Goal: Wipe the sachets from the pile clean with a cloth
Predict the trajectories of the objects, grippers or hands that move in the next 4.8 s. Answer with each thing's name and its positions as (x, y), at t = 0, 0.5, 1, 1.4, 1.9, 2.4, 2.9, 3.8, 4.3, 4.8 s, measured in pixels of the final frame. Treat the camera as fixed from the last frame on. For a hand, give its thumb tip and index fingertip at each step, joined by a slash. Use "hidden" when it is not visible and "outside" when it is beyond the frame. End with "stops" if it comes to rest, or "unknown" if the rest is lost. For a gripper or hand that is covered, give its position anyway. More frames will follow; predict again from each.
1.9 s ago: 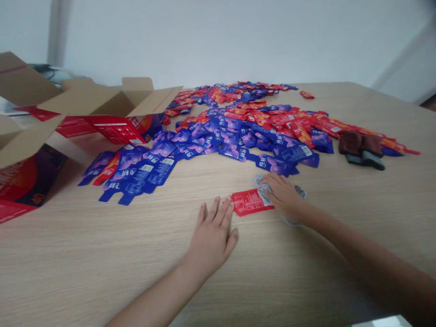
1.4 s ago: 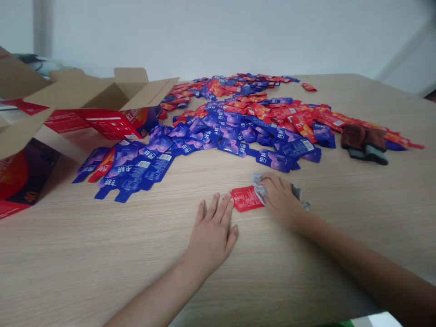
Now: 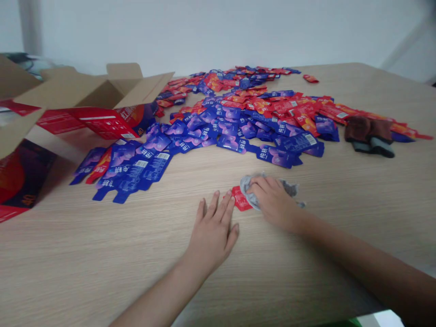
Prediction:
grey cloth: (260, 189) (255, 184) (284, 184) (255, 186) (262, 181) (273, 182) (244, 190) (261, 191) (248, 189) (280, 186)
red sachet: (243, 198) (245, 199) (252, 194) (241, 201) (250, 197) (251, 195) (275, 199) (240, 198) (247, 196) (253, 194)
right hand: (260, 200)/(248, 195) (258, 194)/(243, 187) (283, 189)/(271, 185) (251, 195)/(242, 191) (257, 184)/(247, 178) (267, 187)/(258, 179) (239, 198)/(230, 191) (257, 203)/(246, 195) (244, 192)/(235, 184) (272, 184)/(263, 177)

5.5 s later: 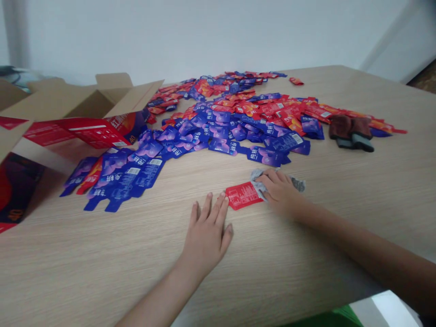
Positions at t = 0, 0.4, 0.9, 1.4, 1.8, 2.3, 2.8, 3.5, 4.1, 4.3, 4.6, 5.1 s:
grey cloth: (270, 184) (239, 188) (269, 184) (240, 187) (266, 180) (254, 188) (252, 176) (263, 180) (264, 180) (246, 186) (195, 178) (159, 159)
red sachet: (245, 194) (244, 194) (244, 194) (235, 209) (243, 195) (235, 199) (238, 197) (243, 194) (242, 195) (232, 206) (186, 203) (141, 169)
right hand: (264, 189)/(255, 181) (238, 194)/(228, 187) (265, 190)/(256, 183) (233, 196)/(225, 189) (262, 185)/(253, 177) (249, 197)/(238, 188) (250, 183)/(238, 174) (257, 185)/(246, 178) (261, 185)/(250, 180) (242, 193)/(229, 184) (192, 185)/(181, 175) (146, 167)/(147, 155)

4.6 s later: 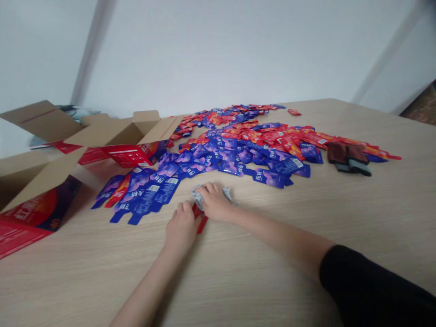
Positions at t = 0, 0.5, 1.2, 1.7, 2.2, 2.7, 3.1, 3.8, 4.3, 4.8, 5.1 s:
grey cloth: (207, 195) (177, 177) (296, 187) (278, 198) (279, 227) (281, 234) (292, 239) (295, 228) (252, 181) (273, 201) (256, 198)
red sachet: (200, 218) (163, 186) (171, 190) stops
purple sachet: (269, 178) (269, 178) (273, 176) (261, 210) (255, 213) (255, 215) (255, 214) (254, 212) (255, 209) (253, 212) (251, 214)
purple sachet: (231, 168) (231, 168) (233, 168) (239, 178) stops
left hand: (199, 214)/(192, 209) (164, 190)/(160, 181) (261, 188)/(262, 179) (253, 235)/(250, 215) (245, 235)/(249, 217) (243, 240)/(245, 216) (245, 240)/(244, 215) (245, 240)/(244, 215) (246, 239)/(244, 215) (245, 240)/(242, 216) (247, 241)/(241, 217)
right hand: (205, 201)/(195, 192) (166, 184)/(168, 174) (293, 186)/(286, 179) (277, 197)/(267, 191) (268, 208)/(267, 214) (269, 222)/(258, 208) (275, 226)/(263, 215) (277, 212)/(267, 206) (246, 177)/(242, 170) (269, 208)/(262, 201) (256, 203)/(248, 196)

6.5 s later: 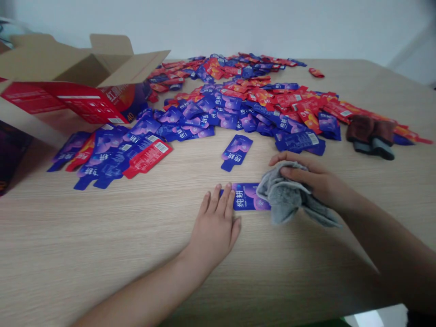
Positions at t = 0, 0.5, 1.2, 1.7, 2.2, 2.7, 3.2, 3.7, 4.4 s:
grey cloth: (286, 193) (256, 200) (249, 196) (278, 199) (278, 198) (250, 194) (279, 196) (278, 195) (273, 192)
purple sachet: (251, 196) (241, 198) (238, 197) (251, 197) (251, 195) (243, 191) (253, 194) (250, 194) (248, 194)
right hand: (275, 172)/(267, 169) (253, 201)/(242, 182) (241, 198)/(232, 187) (269, 191)/(259, 183) (270, 196)/(262, 186) (240, 200)/(231, 187) (269, 192)/(260, 180) (269, 198)/(261, 185) (264, 197)/(255, 184)

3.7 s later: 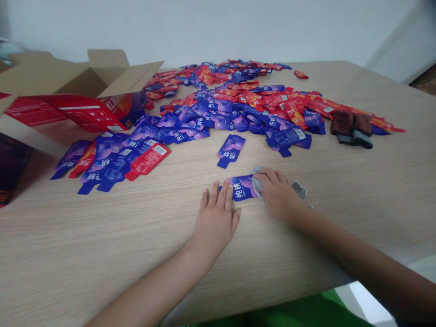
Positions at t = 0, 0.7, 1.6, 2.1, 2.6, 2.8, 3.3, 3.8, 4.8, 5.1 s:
grey cloth: (271, 186) (266, 183) (279, 186) (270, 180) (249, 182) (273, 179) (245, 181) (269, 176) (280, 184) (282, 184)
purple sachet: (245, 187) (244, 187) (248, 185) (245, 185) (234, 193) (246, 185) (240, 183) (249, 185) (250, 185) (259, 187)
left hand: (239, 209)/(232, 186) (238, 209)/(232, 187) (238, 209)/(232, 186) (238, 209)/(232, 187) (238, 209)/(231, 188) (238, 209)/(232, 187) (237, 209)/(230, 191) (238, 208)/(231, 187) (245, 193)/(239, 180) (242, 195)/(250, 189)
right hand: (263, 189)/(255, 178) (258, 189)/(250, 178) (267, 180)/(258, 172) (260, 185)/(253, 174) (239, 187)/(233, 179) (262, 181)/(256, 171) (235, 186)/(227, 176) (260, 171)/(252, 165) (271, 178)/(262, 170) (276, 179)/(266, 172)

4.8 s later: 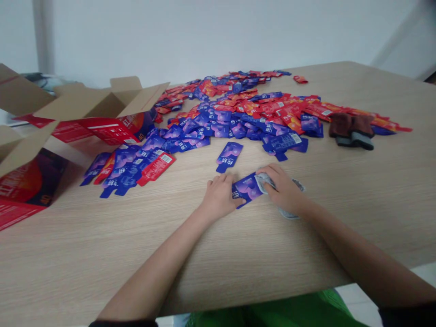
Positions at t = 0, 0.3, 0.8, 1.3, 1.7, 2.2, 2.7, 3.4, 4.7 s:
grey cloth: (274, 188) (274, 187) (268, 187) (277, 192) (256, 198) (253, 199) (279, 195) (247, 196) (247, 198)
purple sachet: (247, 189) (254, 191) (251, 204) (251, 203) (236, 205) (237, 205) (250, 203) (226, 208) (224, 206)
left hand: (242, 197)/(236, 184) (239, 198)/(247, 193) (234, 222)/(234, 203) (236, 222)/(234, 202) (235, 222)/(233, 205) (233, 221)/(234, 204) stops
right hand: (266, 182)/(256, 175) (268, 183)/(259, 176) (260, 188)/(253, 177) (270, 197)/(261, 187) (245, 209)/(236, 200) (252, 205)/(240, 196) (271, 203)/(257, 196) (244, 204)/(231, 193) (242, 206)/(228, 195)

